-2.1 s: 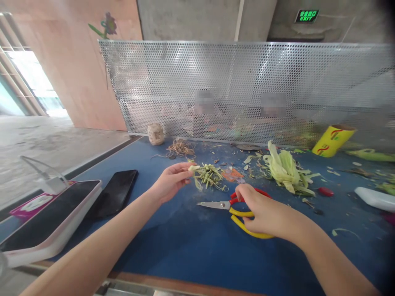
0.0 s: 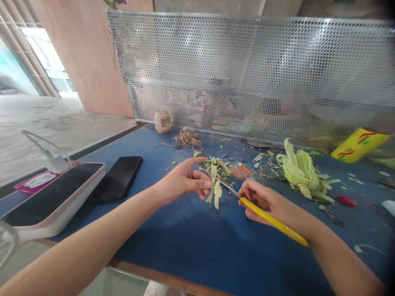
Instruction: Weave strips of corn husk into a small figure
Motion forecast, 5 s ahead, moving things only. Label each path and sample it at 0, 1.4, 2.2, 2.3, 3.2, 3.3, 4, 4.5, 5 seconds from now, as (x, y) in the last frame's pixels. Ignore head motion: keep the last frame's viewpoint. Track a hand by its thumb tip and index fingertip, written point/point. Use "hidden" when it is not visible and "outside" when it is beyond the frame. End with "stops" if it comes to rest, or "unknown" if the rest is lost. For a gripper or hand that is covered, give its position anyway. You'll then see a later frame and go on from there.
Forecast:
scissors with red and yellow handles: (248, 202) (247, 202) (247, 202) (246, 201) (246, 201) (246, 199) (250, 188) (243, 191) (244, 192)
small woven corn husk figure: (214, 183) (213, 182) (213, 181) (212, 181) (212, 181) (211, 179) (201, 156) (208, 162) (211, 164)
left hand: (215, 186)/(210, 160) (212, 184)/(213, 163) (213, 181)/(214, 163) (213, 181)/(214, 163) (213, 184)/(214, 164) (213, 183)/(214, 164) (197, 160)/(195, 155) (202, 164)/(198, 157) (205, 167)/(202, 159)
right hand: (241, 211)/(247, 204) (239, 211)/(247, 203) (239, 211)/(247, 204) (239, 210)/(247, 204) (239, 210)/(250, 202) (239, 208)/(251, 201) (241, 194)/(250, 191) (237, 199)/(248, 191) (236, 200)/(247, 194)

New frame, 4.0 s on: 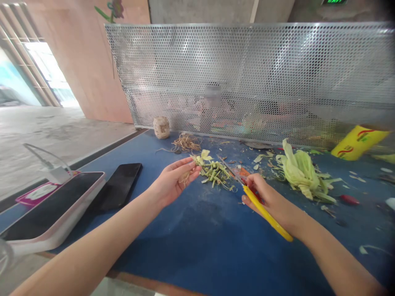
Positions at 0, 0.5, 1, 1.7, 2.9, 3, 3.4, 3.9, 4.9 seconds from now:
scissors with red and yellow handles: (249, 191) (243, 195) (244, 195) (244, 197) (243, 199) (244, 199) (245, 199) (240, 205) (230, 217)
small woven corn husk figure: (199, 161) (206, 166) (209, 168) (209, 169) (210, 170) (211, 170) (210, 169) (203, 168) (194, 165)
left hand: (195, 165)/(193, 160) (200, 169)/(196, 162) (203, 172)/(200, 164) (205, 173)/(201, 165) (206, 175)/(203, 168) (206, 176)/(204, 168) (206, 175)/(202, 167) (202, 171)/(199, 163) (197, 166)/(193, 161)
right hand: (240, 198)/(249, 194) (236, 203)/(248, 195) (235, 204)/(247, 197) (234, 206)/(242, 196) (235, 206)/(242, 197) (234, 206)/(241, 196) (236, 207)/(246, 198) unknown

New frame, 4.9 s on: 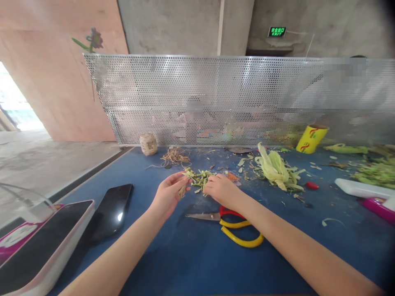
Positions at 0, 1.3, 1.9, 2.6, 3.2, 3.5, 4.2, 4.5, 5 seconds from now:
small woven corn husk figure: (188, 178) (183, 174) (197, 183) (208, 184) (206, 187) (206, 188) (203, 196) stops
left hand: (191, 179)/(187, 175) (185, 174)/(182, 166) (201, 183)/(195, 177) (216, 199)/(211, 187) (215, 204)/(208, 185) (216, 204)/(209, 187) (203, 186)/(204, 191) (202, 186)/(199, 197) (203, 187)/(201, 195)
right hand: (209, 192)/(206, 195) (203, 187)/(199, 186) (200, 191)/(201, 188) (211, 184)/(210, 186) (209, 181)/(207, 185) (208, 182)/(206, 185) (208, 179)/(205, 191) (204, 188)/(207, 194) (204, 190)/(208, 194)

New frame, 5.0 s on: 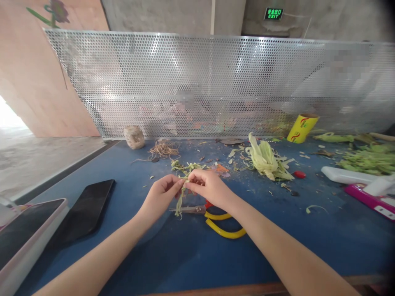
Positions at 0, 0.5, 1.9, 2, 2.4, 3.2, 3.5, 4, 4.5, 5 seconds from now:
small woven corn husk figure: (182, 192) (191, 174) (184, 187) (185, 183) (189, 181) (193, 184) (192, 186) (191, 180) (193, 181) (196, 171)
left hand: (185, 181)/(183, 190) (176, 171)/(180, 176) (189, 182)/(193, 193) (188, 181)/(196, 192) (187, 183)/(185, 196) (197, 194)/(197, 200) (196, 195)/(195, 202) (194, 191)/(195, 193) (197, 197)/(197, 188) (177, 181)/(179, 179)
right hand: (184, 184)/(190, 188) (191, 187)/(194, 180) (189, 183)/(189, 181) (190, 181)/(191, 179) (191, 182)/(192, 179) (194, 185)/(198, 190) (192, 186)/(197, 189) (194, 182)/(193, 180) (199, 180)/(197, 178) (210, 165)/(205, 163)

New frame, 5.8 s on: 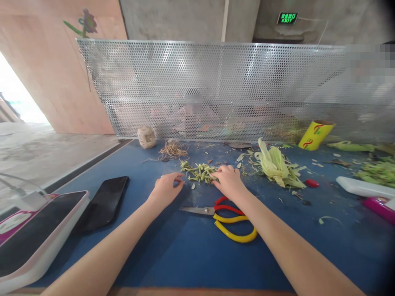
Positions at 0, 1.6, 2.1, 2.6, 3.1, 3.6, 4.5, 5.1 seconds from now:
scissors with red and yellow handles: (220, 215) (220, 215) (220, 215) (219, 213) (218, 214) (209, 203) (203, 144) (274, 148)
length of jute twine: hidden hidden (151, 144) (147, 140) (139, 125) (127, 122) (176, 148) (198, 147)
left hand: (183, 182)/(185, 177) (166, 162)/(166, 155) (152, 156)/(152, 151) (147, 137)/(146, 131) (135, 125)/(133, 122) (112, 100)/(112, 97) (170, 155)/(174, 145) (150, 147)/(150, 144)
right hand: (213, 182)/(213, 178) (216, 173)/(215, 177) (216, 175)/(216, 181) (223, 205)/(224, 204) (240, 215)/(228, 214) (213, 210)/(217, 202) (181, 150)/(195, 149) (246, 146)/(257, 150)

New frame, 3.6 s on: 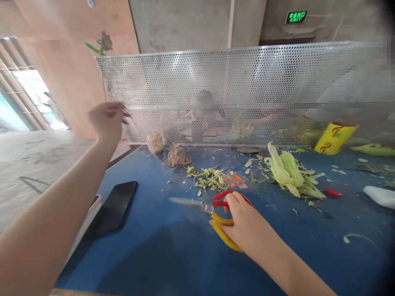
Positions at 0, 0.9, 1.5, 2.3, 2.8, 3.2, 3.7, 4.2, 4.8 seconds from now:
scissors with red and yellow handles: (216, 212) (209, 151) (286, 155) (246, 169) (240, 174) (233, 174) (218, 185) (217, 185) (203, 179)
length of jute twine: (137, 130) (183, 155) (204, 152) (196, 168) (207, 182) (210, 158) (201, 153) (211, 159) (203, 154)
left hand: (123, 111)/(124, 108) (177, 162)/(181, 152) (158, 153)/(158, 150) unknown
right hand: (220, 220)/(224, 211) (187, 157)/(201, 156) (254, 152)/(267, 156) (217, 178)/(232, 180) (213, 189)/(225, 184) (216, 177)/(228, 182) (213, 191)/(225, 184) (214, 192)/(224, 185) (196, 184)/(208, 180)

